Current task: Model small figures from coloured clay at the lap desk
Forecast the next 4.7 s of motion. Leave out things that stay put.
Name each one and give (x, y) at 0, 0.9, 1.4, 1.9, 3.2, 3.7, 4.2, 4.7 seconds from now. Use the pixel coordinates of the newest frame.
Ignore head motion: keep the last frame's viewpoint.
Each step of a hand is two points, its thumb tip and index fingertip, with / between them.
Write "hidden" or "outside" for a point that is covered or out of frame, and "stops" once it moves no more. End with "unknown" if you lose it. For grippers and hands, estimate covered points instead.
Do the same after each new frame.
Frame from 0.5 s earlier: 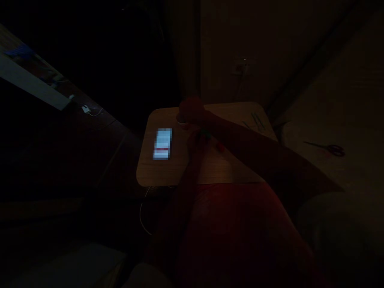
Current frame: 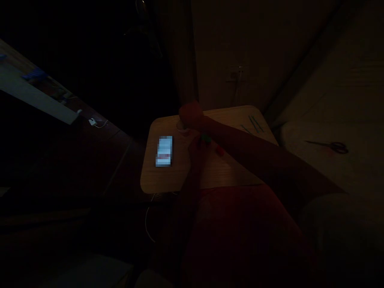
green clay lump: (206, 138) (206, 139) (209, 138) (208, 140) (213, 142) (212, 144) (213, 145) (216, 143)
left hand: (204, 138)/(204, 136) (204, 136)/(203, 133) (206, 136)/(205, 135) (209, 140)/(203, 140) (211, 138)/(207, 144) (221, 149)/(213, 143) (218, 151)/(211, 139) (221, 148)/(217, 140)

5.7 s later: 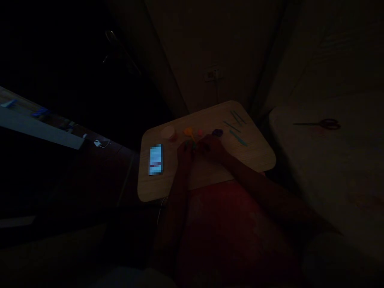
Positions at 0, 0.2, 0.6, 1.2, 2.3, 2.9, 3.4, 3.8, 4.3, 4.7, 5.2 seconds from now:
left hand: (194, 140)/(193, 147) (195, 142)/(196, 143) (198, 141)/(199, 146) (198, 142)/(198, 147) (197, 145)/(196, 145) (198, 141)/(197, 148) (197, 141)/(194, 147) (200, 142)/(198, 151) (201, 142)/(199, 152) (202, 145)/(199, 150) (203, 143)/(201, 150)
right hand: (201, 147)/(197, 145) (208, 139)/(203, 136) (207, 141)/(202, 139) (211, 142)/(203, 140) (204, 141)/(200, 138) (201, 146)/(198, 139) (196, 151)/(200, 153) (198, 148)/(201, 153) (198, 147)/(204, 153) (200, 142)/(204, 149) (201, 143)/(205, 146)

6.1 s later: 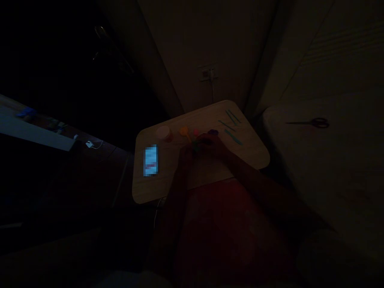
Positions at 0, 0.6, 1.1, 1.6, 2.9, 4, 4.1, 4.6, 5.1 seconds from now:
left hand: (194, 140)/(195, 150) (199, 144)/(199, 147) (200, 145)/(198, 152) (195, 143)/(194, 151) stops
right hand: (197, 145)/(195, 142) (199, 144)/(197, 142) (194, 144)/(200, 148) (193, 147)/(200, 152) stops

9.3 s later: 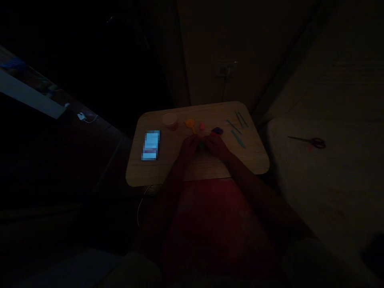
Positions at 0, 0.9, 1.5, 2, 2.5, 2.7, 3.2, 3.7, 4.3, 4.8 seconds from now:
green clay lump: (202, 146) (202, 145) (199, 139) stops
left hand: (201, 136)/(199, 143) (202, 135)/(199, 142) (195, 131)/(194, 137) (200, 134)/(196, 142) (198, 135)/(194, 141) (196, 131)/(195, 142) (200, 134)/(199, 143) (204, 137)/(200, 141) (204, 139)/(198, 142) (205, 141)/(201, 141)
right hand: (199, 138)/(205, 147) (199, 139)/(206, 147) (198, 145)/(203, 146) (200, 147)/(203, 147) (201, 140)/(201, 142) (200, 139)/(199, 141) (202, 137)/(198, 136) stops

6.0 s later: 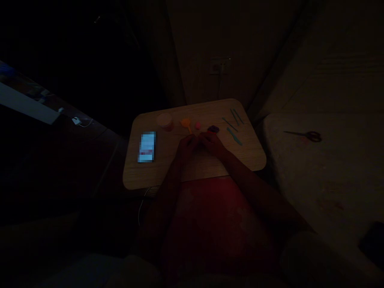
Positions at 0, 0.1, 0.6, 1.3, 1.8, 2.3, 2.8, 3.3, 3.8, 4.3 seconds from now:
green clay lump: hidden hidden hidden (199, 138) (202, 139) (204, 142) (206, 138) (204, 141) (208, 137) (213, 137)
orange clay piece with stem: (186, 122) (186, 122) (186, 122) (186, 122) (186, 122) (186, 122) (186, 122) (190, 127) (200, 135) (204, 136)
left hand: (200, 137)/(196, 144) (201, 137)/(196, 144) (200, 137)/(196, 146) (203, 140)/(200, 144) (201, 147)/(199, 148) (191, 136)/(188, 144) (188, 136)/(185, 130) (190, 138)/(190, 138) (187, 134)/(187, 134) (197, 135)/(196, 136)
right hand: (196, 136)/(200, 144) (197, 136)/(201, 144) (198, 135)/(204, 144) (202, 132)/(204, 140) (192, 146)/(201, 143) (198, 134)/(202, 147) (198, 137)/(199, 138) (201, 144)/(193, 138) (199, 138)/(198, 126) (200, 134)/(200, 133)

